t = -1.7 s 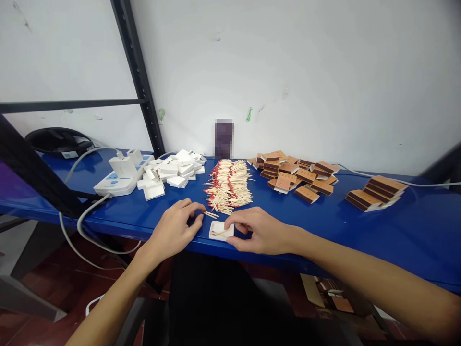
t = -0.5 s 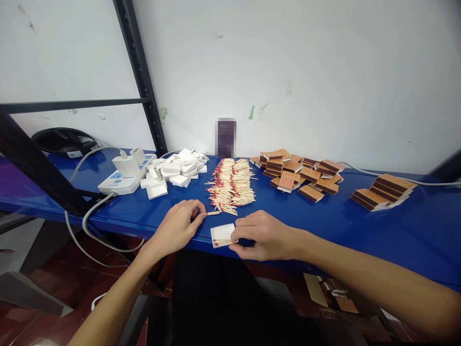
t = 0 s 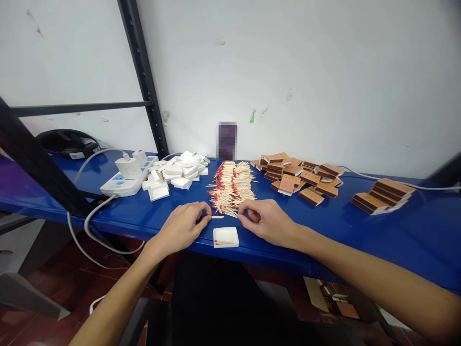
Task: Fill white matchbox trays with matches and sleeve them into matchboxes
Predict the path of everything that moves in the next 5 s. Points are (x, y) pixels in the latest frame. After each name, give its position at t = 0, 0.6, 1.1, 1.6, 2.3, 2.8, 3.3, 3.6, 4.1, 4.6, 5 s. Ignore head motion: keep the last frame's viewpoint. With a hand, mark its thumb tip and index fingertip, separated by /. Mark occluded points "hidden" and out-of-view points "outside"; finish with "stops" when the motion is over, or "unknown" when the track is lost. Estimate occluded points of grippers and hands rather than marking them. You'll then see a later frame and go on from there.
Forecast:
a few red-tipped matches: (217, 217) (216, 218) (228, 233) hidden hidden hidden hidden hidden hidden hidden hidden
a few red-tipped matches: hidden hidden hidden hidden hidden (229, 216) (226, 234) hidden hidden hidden hidden
left hand: (210, 215)/(210, 218) (206, 220)/(207, 222) (218, 236)/(220, 237) (212, 213)/(214, 216) (205, 224)/(213, 220) (219, 240)/(218, 223) (219, 242)/(216, 228) (221, 244)/(216, 232) (223, 243)/(219, 229) stops
right hand: (239, 217)/(240, 220) (236, 249)/(235, 232) (234, 245)/(236, 232) (239, 221)/(239, 222) (242, 220)/(242, 222) (238, 217)/(241, 221) (235, 234)/(238, 236) (238, 218)/(240, 222) (235, 215)/(239, 219) (240, 220)/(240, 220) (238, 219)/(235, 217)

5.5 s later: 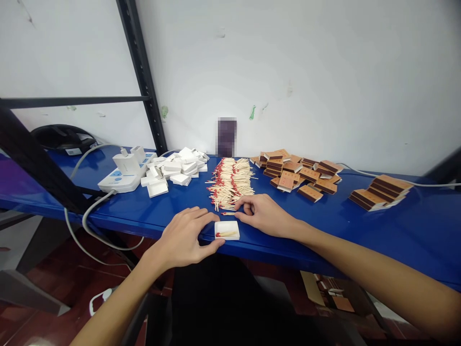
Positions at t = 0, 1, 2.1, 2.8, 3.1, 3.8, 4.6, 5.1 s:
a few red-tipped matches: (229, 213) (230, 215) (224, 228) hidden hidden hidden hidden hidden
right hand: (237, 215)/(236, 214) (240, 216)/(240, 218) (230, 231)/(233, 233) (228, 204)/(219, 201) (222, 204)/(216, 206) (237, 203)/(233, 204) (238, 214)/(235, 217) (234, 212)/(233, 214)

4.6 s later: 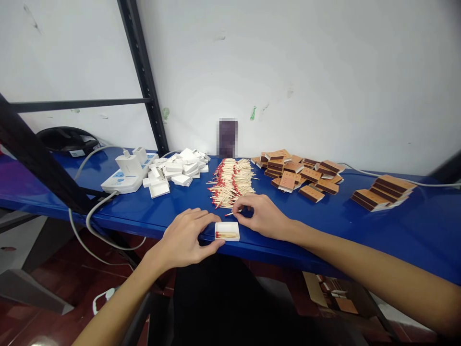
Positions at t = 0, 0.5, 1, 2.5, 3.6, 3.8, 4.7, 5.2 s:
right hand: (239, 214)/(236, 217) (235, 213)/(233, 215) (235, 209)/(232, 210) (239, 209)/(228, 209) (232, 202)/(223, 202) (221, 203)/(219, 204) (223, 196)/(224, 199) (230, 197)/(230, 200)

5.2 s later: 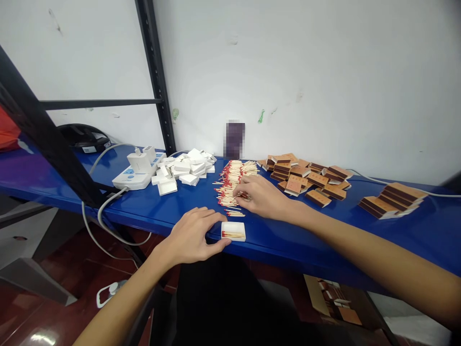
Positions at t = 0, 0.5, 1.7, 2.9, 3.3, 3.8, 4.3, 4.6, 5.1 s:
left hand: (229, 240)/(226, 223) (237, 232)/(230, 207) (236, 232)/(228, 209) (233, 227)/(226, 207) (233, 228)/(226, 208) (233, 229)/(227, 209) (231, 224)/(224, 204) stops
right hand: (237, 198)/(237, 200) (235, 198)/(238, 201) (241, 205)/(239, 209) (242, 211)/(235, 215) (245, 210)/(233, 212) stops

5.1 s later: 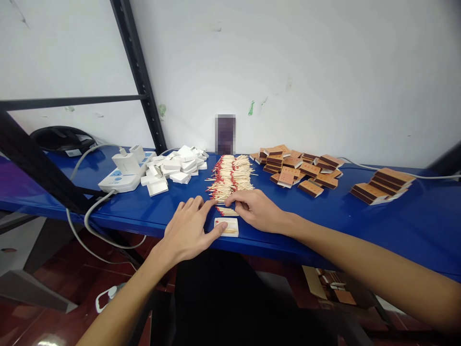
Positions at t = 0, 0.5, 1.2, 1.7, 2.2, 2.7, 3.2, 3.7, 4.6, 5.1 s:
white matchbox tray: (227, 227) (227, 227) (227, 227) (225, 227) (226, 242) (228, 257) (214, 227) (208, 220) (210, 221) (216, 221)
small bunch of red-tipped matches: (227, 211) (226, 211) (227, 211) (227, 211) (225, 212) (224, 220) (227, 217) (232, 217) (237, 217) (238, 216)
left hand: (225, 222)/(218, 203) (226, 222)/(217, 205) (222, 222)/(215, 208) (224, 237)/(222, 212) (224, 255)/(220, 238) (228, 269)/(222, 259) (214, 238)/(210, 224) (208, 230)/(202, 217) (210, 232)/(204, 219) (216, 231)/(209, 218)
right hand: (237, 205)/(225, 208) (236, 204)/(225, 209) (236, 206)/(225, 210) (232, 216)/(224, 211) (230, 216)/(225, 212) (228, 226)/(224, 222) (233, 225)/(221, 218) (239, 225)/(233, 219) (245, 225)/(248, 220) (246, 223)/(251, 217)

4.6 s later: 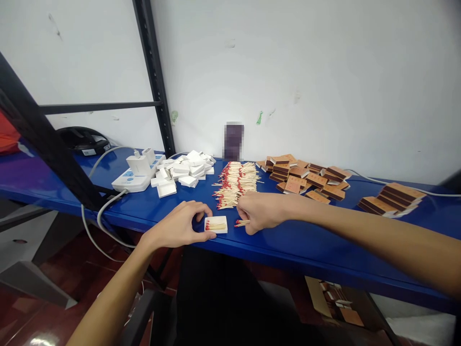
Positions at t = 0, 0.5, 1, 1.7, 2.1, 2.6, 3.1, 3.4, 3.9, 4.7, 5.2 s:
white matchbox tray: (216, 225) (222, 225) (225, 224) (229, 225) stops
small bunch of red-tipped matches: (243, 223) (244, 221) (244, 209) (228, 223) hidden hidden hidden hidden hidden hidden hidden
left hand: (216, 236)/(210, 222) (222, 235)/(215, 222) (225, 234)/(217, 222) (231, 234)/(218, 225) (229, 235)/(226, 217) (227, 232)/(230, 223) (225, 230)/(235, 220) (226, 231)/(227, 215) (225, 232)/(228, 221) stops
right hand: (250, 230)/(254, 226) (252, 229)/(257, 224) (250, 220)/(254, 216) (237, 224)/(240, 227) (244, 217)/(243, 220) (247, 213)/(246, 213) (243, 215)/(240, 216) (229, 220)/(227, 223) (255, 214)/(252, 214) (252, 206)/(257, 203) (257, 205)/(255, 206)

